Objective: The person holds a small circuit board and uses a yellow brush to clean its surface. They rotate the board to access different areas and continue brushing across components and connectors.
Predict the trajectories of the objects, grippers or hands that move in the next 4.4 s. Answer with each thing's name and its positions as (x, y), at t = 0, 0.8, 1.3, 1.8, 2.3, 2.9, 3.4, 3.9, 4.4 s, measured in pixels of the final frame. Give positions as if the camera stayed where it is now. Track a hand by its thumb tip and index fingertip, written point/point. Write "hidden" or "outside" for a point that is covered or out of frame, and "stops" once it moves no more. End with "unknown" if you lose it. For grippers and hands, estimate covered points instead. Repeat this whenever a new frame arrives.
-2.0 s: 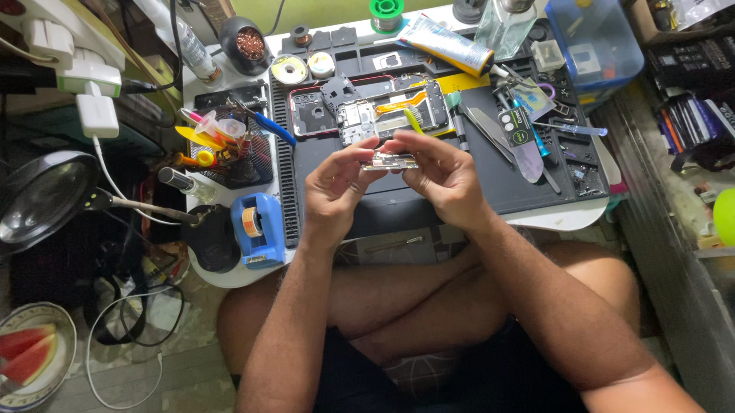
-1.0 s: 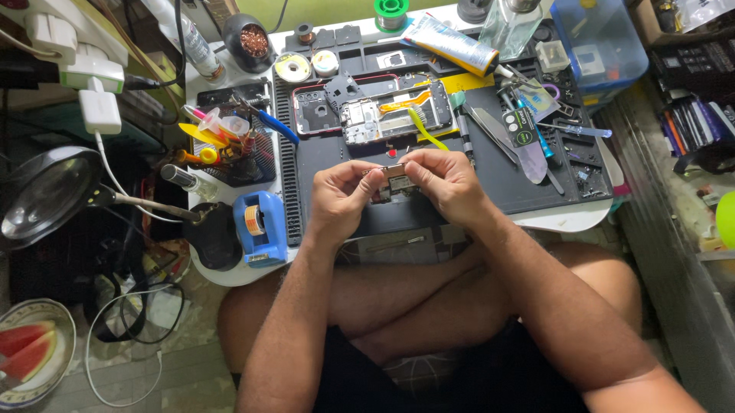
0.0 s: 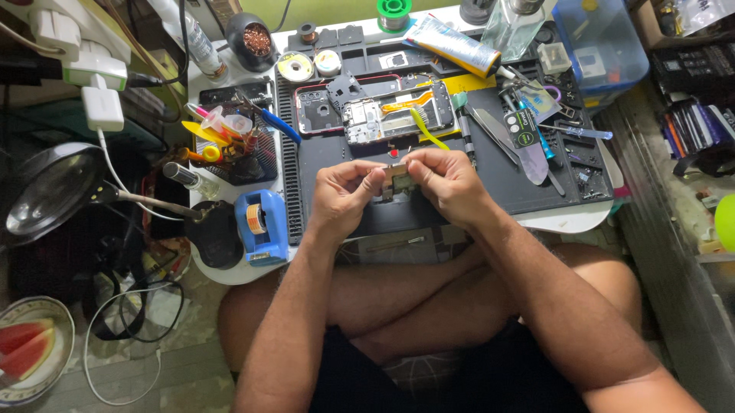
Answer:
small phone circuit board: (395, 180) (394, 174) (394, 173) (390, 179) (372, 183) (347, 156) stops
phone midframe with orange flex cable: (399, 115) (399, 115) (399, 115) (399, 115) (399, 115) (399, 115) (399, 115) (399, 108) (447, 96)
left hand: (386, 168)/(389, 168) (382, 173)/(375, 148) (384, 173)/(382, 144) (397, 184)/(387, 150) (377, 179)/(367, 167) (344, 154)/(335, 141) (329, 151)/(324, 143) (340, 152)/(334, 141) (339, 154)/(337, 144)
right hand: (406, 162)/(395, 165) (407, 160)/(405, 139) (413, 151)/(404, 140) (402, 171)/(398, 145) (392, 185)/(387, 161) (397, 177)/(390, 161) (450, 140)/(453, 107) (449, 132)/(452, 103) (500, 93)/(506, 93)

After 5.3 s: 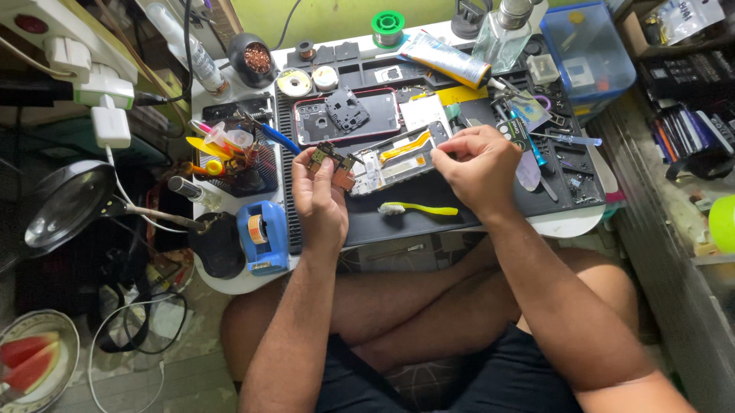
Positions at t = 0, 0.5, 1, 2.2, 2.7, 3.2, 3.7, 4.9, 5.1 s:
red-edged phone back cover with black plate: (349, 117) (349, 117) (349, 117) (392, 86) (366, 112) (353, 106) (350, 103) (346, 101) (343, 103)
left hand: (324, 162)/(317, 152) (329, 160)/(323, 151) (328, 161)/(322, 151) (324, 163)/(318, 153) (332, 167)/(319, 151) (336, 166)/(323, 153) (340, 165)/(327, 150) (340, 164)/(328, 149) (351, 163)/(334, 143)
right hand: (436, 151)/(442, 141) (434, 145)/(436, 141) (390, 155)/(402, 137) (422, 110)/(428, 110) (394, 124)/(401, 125) (390, 131)/(391, 119) (388, 126)/(384, 112) (384, 112)/(377, 103) (382, 110)/(374, 106)

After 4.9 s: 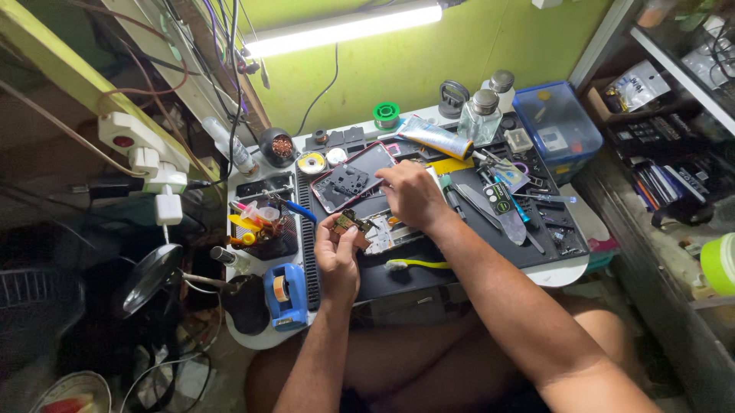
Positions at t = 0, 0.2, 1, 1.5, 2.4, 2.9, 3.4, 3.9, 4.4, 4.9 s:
small phone circuit board: (350, 227) (357, 226) (356, 216) (374, 232) (362, 235) (377, 242) stops
yellow toothbrush: (418, 264) (418, 264) (418, 264) (418, 264) (450, 197) (440, 197) stops
left hand: (352, 228)/(341, 217) (360, 228)/(346, 212) (363, 225)/(351, 212) (379, 244)/(363, 229) (367, 238)/(357, 218) (375, 242)/(362, 215) (368, 239)/(370, 223) (386, 258)/(367, 222) stops
right hand: (386, 185)/(380, 177) (383, 185)/(377, 183) (399, 226)/(395, 218) (404, 233)/(405, 217) (458, 210)/(463, 209) (400, 229)/(397, 207) (403, 223)/(400, 227) (400, 236)/(400, 225) (403, 243)/(403, 216) (412, 243)/(413, 204)

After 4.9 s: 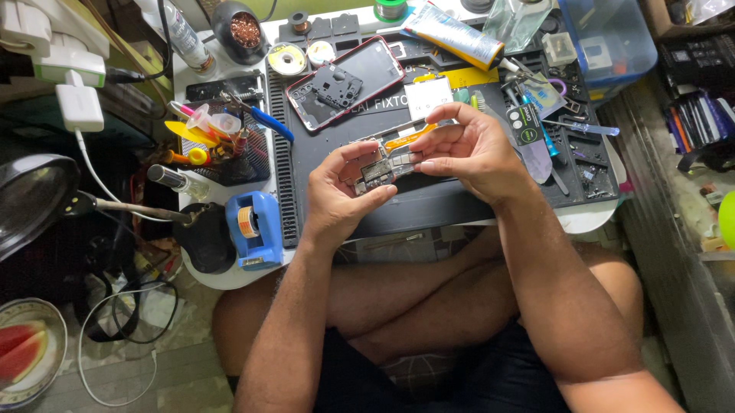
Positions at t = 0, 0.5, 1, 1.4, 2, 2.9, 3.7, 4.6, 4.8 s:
right hand: (422, 171)/(427, 120) (423, 175)/(423, 127) (425, 176)/(423, 138) (427, 180)/(423, 148) (418, 170)/(410, 139) (408, 160)/(408, 151) (407, 162)/(408, 154) (417, 153)/(416, 149) (417, 156)/(416, 150)

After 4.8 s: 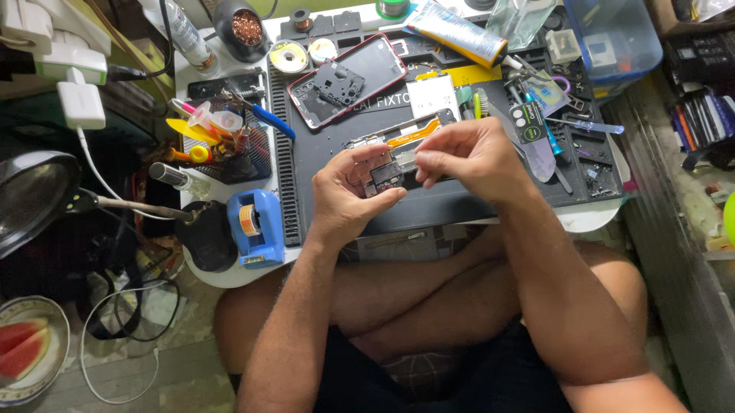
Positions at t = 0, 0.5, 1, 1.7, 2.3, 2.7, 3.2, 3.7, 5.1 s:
small phone circuit board: (384, 174) (385, 175) (386, 174) (386, 174) (388, 175) (389, 178) (382, 174) (381, 172) (383, 147)
left hand: (404, 193)/(380, 144) (405, 193)/(384, 143) (405, 193)/(384, 145) (404, 193)/(383, 143) (404, 193)/(383, 144) (408, 197)/(388, 145) (409, 191)/(384, 144) (404, 188)/(377, 141) (390, 177)/(366, 125)
right hand: (419, 154)/(418, 148) (416, 170)/(413, 158) (417, 168)/(414, 156) (418, 168)/(414, 157) (415, 169)/(413, 157) (409, 176)/(408, 164) (416, 142)/(408, 140) (405, 174)/(400, 161) (405, 154)/(413, 128)

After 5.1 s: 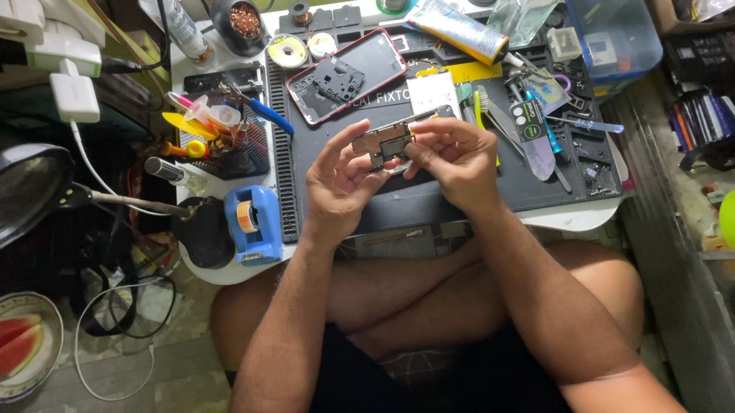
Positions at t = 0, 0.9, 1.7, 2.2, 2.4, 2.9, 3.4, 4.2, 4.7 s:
small phone circuit board: (384, 143) (379, 148) (378, 147) (376, 147) (374, 149) (370, 162) (375, 163) stops
left hand: (391, 174)/(366, 121) (386, 166)/(361, 124) (384, 165)/(361, 121) (387, 165)/(363, 124) (389, 166)/(366, 129) (376, 161)/(352, 156) (373, 159)/(352, 140) (379, 165)/(362, 146) (376, 159)/(364, 137)
right hand: (406, 150)/(413, 125) (407, 144)/(405, 134) (408, 142)/(409, 127) (401, 150)/(405, 145) (398, 157)/(401, 137) (376, 185)/(386, 136) (376, 189)/(380, 137) (380, 188)/(382, 136) (393, 183)/(389, 127)

